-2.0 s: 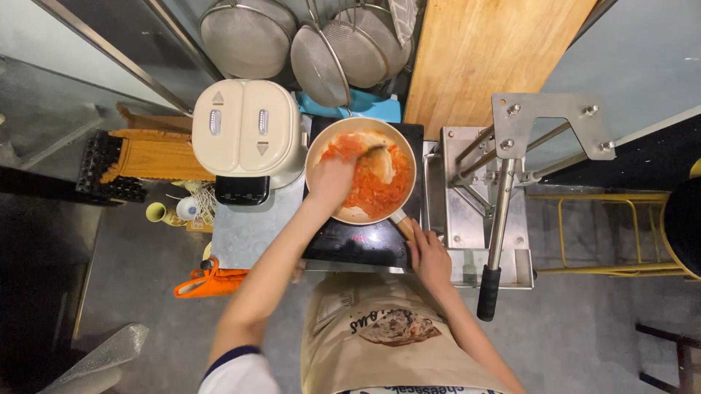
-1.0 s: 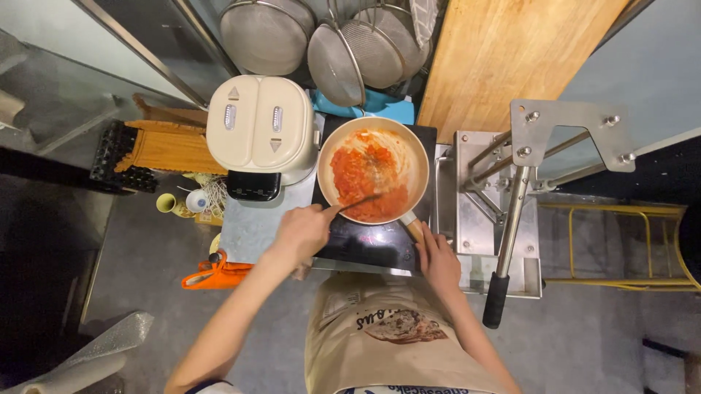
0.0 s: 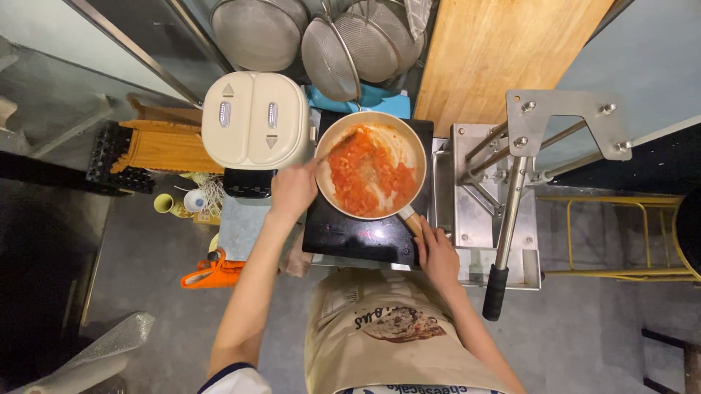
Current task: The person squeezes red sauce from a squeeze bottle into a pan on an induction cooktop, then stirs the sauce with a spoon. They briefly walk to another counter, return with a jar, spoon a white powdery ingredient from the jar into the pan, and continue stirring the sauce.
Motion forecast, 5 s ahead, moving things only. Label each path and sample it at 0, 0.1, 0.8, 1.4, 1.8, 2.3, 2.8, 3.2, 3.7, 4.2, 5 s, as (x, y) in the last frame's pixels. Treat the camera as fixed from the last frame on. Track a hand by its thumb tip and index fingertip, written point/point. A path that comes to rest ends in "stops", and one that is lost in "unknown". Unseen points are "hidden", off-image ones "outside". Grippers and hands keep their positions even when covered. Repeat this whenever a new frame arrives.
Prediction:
dark wooden spoon: (334, 148) (330, 148) (342, 168) (381, 206) (348, 149) (349, 162) (340, 165) (340, 205) (377, 186) (381, 164) (401, 186)
left hand: (315, 172)/(318, 164) (312, 177)/(311, 174) (312, 181)/(319, 174) (354, 226)/(362, 205) (336, 187)/(336, 165) (331, 194)/(331, 183) (317, 182)/(320, 176) (324, 201)/(319, 198) (361, 201)/(360, 201) (359, 194)/(362, 174) (381, 199)/(378, 203)

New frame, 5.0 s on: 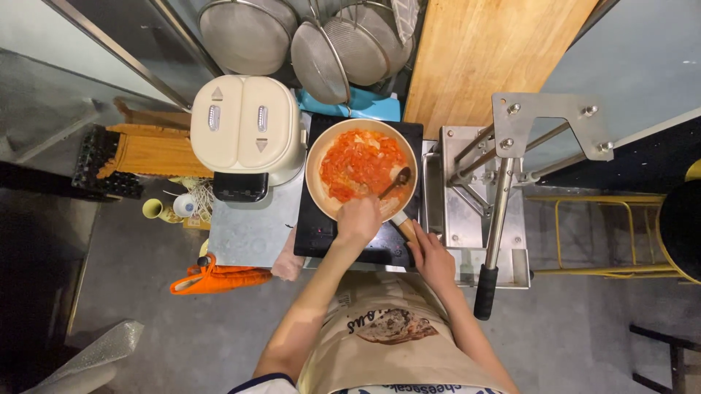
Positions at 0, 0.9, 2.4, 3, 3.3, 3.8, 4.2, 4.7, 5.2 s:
dark wooden spoon: (391, 187) (338, 154) (357, 187) (331, 199) (354, 211) (362, 172) (356, 158) (355, 216) (338, 192)
left hand: (371, 201)/(368, 205) (333, 190)/(332, 175) (334, 213)/(335, 200) (316, 221)/(315, 217) (326, 210)/(328, 207) (340, 196)/(343, 182) (345, 177)/(344, 180) (325, 222)/(329, 216) (312, 203)/(316, 196)
right hand: (410, 244)/(415, 220) (410, 245)/(415, 221) (411, 244)/(416, 220) (410, 244)/(416, 220) (410, 245)/(416, 221) (410, 245)/(416, 221) (410, 245)/(416, 221) (411, 246)/(419, 222) (408, 268)/(404, 254)

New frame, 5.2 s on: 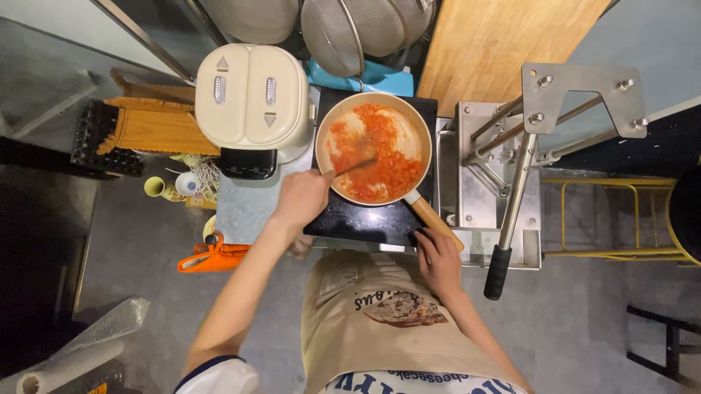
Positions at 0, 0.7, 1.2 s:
dark wooden spoon: (350, 169) (385, 165) (341, 138)
left hand: (323, 180)/(327, 172) (352, 172)/(362, 163) (331, 170)/(331, 160)
right hand: (420, 248)/(417, 233) (422, 230)/(423, 213) (420, 223)/(429, 208)

